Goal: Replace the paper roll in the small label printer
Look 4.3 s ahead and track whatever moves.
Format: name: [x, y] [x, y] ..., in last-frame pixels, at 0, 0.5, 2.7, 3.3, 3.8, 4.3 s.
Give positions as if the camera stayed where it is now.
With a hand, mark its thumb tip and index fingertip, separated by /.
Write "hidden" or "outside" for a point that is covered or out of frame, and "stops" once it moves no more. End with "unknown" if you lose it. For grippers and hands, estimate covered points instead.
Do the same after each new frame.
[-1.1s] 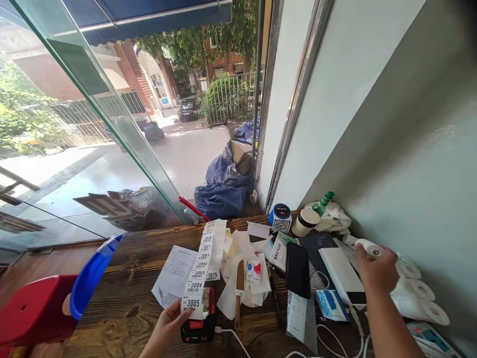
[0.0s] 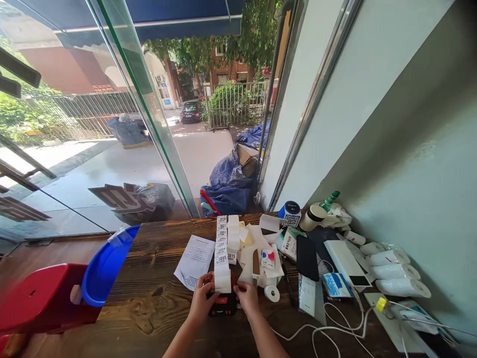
black and red label printer: [223, 300] [222, 299] [202, 308] stops
curled blank label remnant: [222, 281] [222, 275] [215, 308] [221, 318] [211, 329] [199, 337]
left hand: [217, 293]/[220, 287] [216, 282]/[218, 280] [212, 313]/[215, 321] [216, 320]/[215, 330] [221, 282]/[219, 286] [209, 290]/[207, 304]
right hand: [232, 281]/[233, 282] [236, 275]/[238, 276] [222, 315]/[223, 300] [223, 314]/[221, 303] [203, 336]/[205, 342] [212, 285]/[206, 284]

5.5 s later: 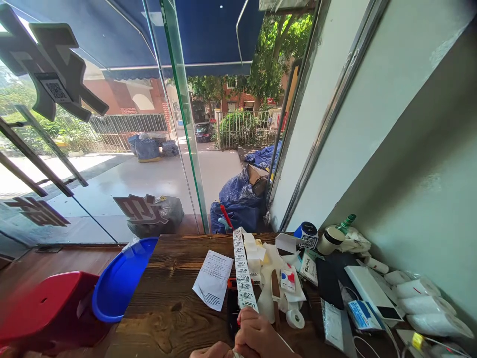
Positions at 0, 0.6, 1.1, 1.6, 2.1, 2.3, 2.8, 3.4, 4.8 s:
full white label roll: [295, 319] [295, 319] [295, 319] [295, 319] [295, 319] [295, 319] [292, 316] [262, 317] [264, 332]
printed label strip ending in 3005: [243, 271] [246, 258] [243, 254] [245, 279] [289, 263] [282, 271] [276, 268] stops
printed label strip ending in 3015: [252, 255] [257, 252] hidden hidden hidden [321, 290] stops
curled blank label remnant: hidden hidden hidden [200, 316] [200, 269] [213, 242] [228, 257] stops
right hand: [232, 340]/outside [254, 248]/[255, 251] [246, 267]/[248, 269] [250, 284]/[251, 284] [311, 269]/[312, 262] [297, 297]/[293, 291] [288, 317]/[287, 307] [270, 331]/[268, 299] [272, 344]/[264, 316]

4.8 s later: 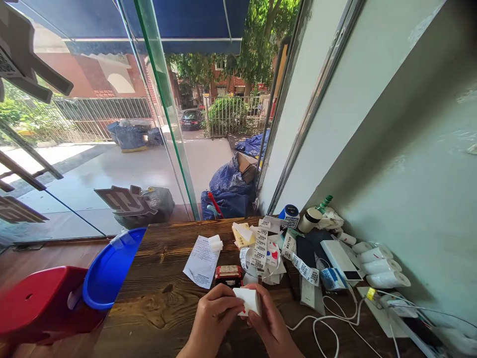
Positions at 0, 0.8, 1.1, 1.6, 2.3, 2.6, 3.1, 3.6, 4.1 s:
full white label roll: [245, 301] [241, 313] [247, 312] [248, 319] [243, 310] [245, 311] [245, 304] [244, 297] [244, 292]
left hand: [244, 305]/[246, 305] [234, 308]/[233, 315] [239, 317]/[240, 312] [246, 330]/[246, 331] [236, 312]/[239, 311] [239, 311]/[238, 311] [239, 303]/[240, 306] [238, 298]/[239, 300] [235, 289]/[237, 295]
right hand: [253, 310]/[247, 289] [249, 316]/[242, 295] [257, 314]/[250, 291] [255, 323]/[248, 298] [250, 312]/[246, 289] [252, 312]/[248, 290] [252, 307]/[248, 286] [250, 303]/[247, 281] [248, 298]/[245, 276]

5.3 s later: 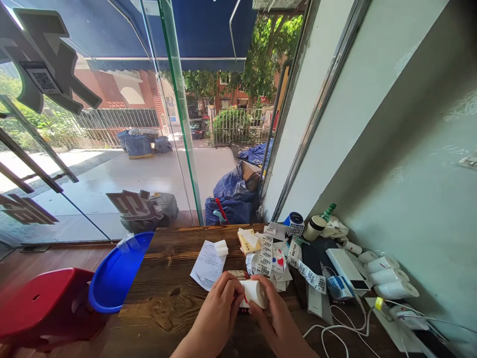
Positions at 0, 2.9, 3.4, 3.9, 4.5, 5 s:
full white label roll: [253, 293] hidden [220, 301] [231, 307] [265, 306] [261, 307]

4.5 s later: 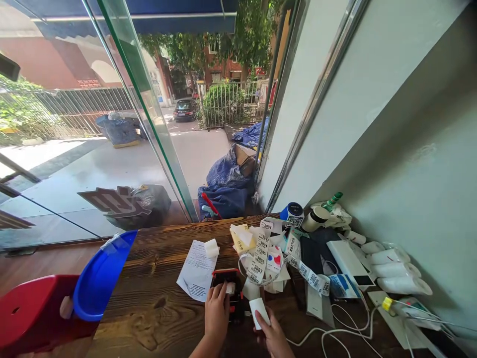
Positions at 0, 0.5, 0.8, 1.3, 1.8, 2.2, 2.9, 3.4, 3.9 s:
full white label roll: [259, 313] [255, 315] [253, 306] [245, 292] [243, 293] [228, 287] [228, 288] [229, 289] [232, 288]
small white roll core: [230, 288] [226, 290] [223, 291] [222, 292] [217, 289] hidden hidden hidden hidden
left hand: [223, 296]/[227, 283] [227, 282]/[228, 284] [219, 290]/[224, 287] [216, 298]/[227, 294] [215, 290]/[219, 281] [216, 287]/[222, 286] [219, 285]/[227, 281] [218, 282]/[223, 272] [223, 289]/[229, 282]
right hand: [256, 307]/[258, 306] [253, 307]/[252, 308] [251, 301]/[250, 304] [241, 290]/[245, 288] [239, 294]/[242, 288] [231, 295]/[226, 281] [235, 290]/[232, 293] [233, 296]/[232, 301] [234, 297]/[233, 304]

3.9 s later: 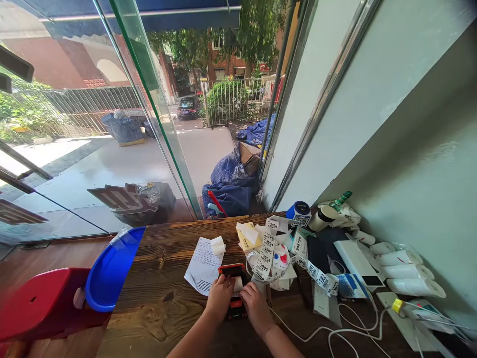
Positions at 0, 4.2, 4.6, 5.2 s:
black smartphone: [317, 255] outside outside outside
left hand: [229, 285]/[234, 278] outside/[218, 357] outside outside
right hand: [240, 294]/[239, 300] outside/[256, 351] outside outside/[263, 328]

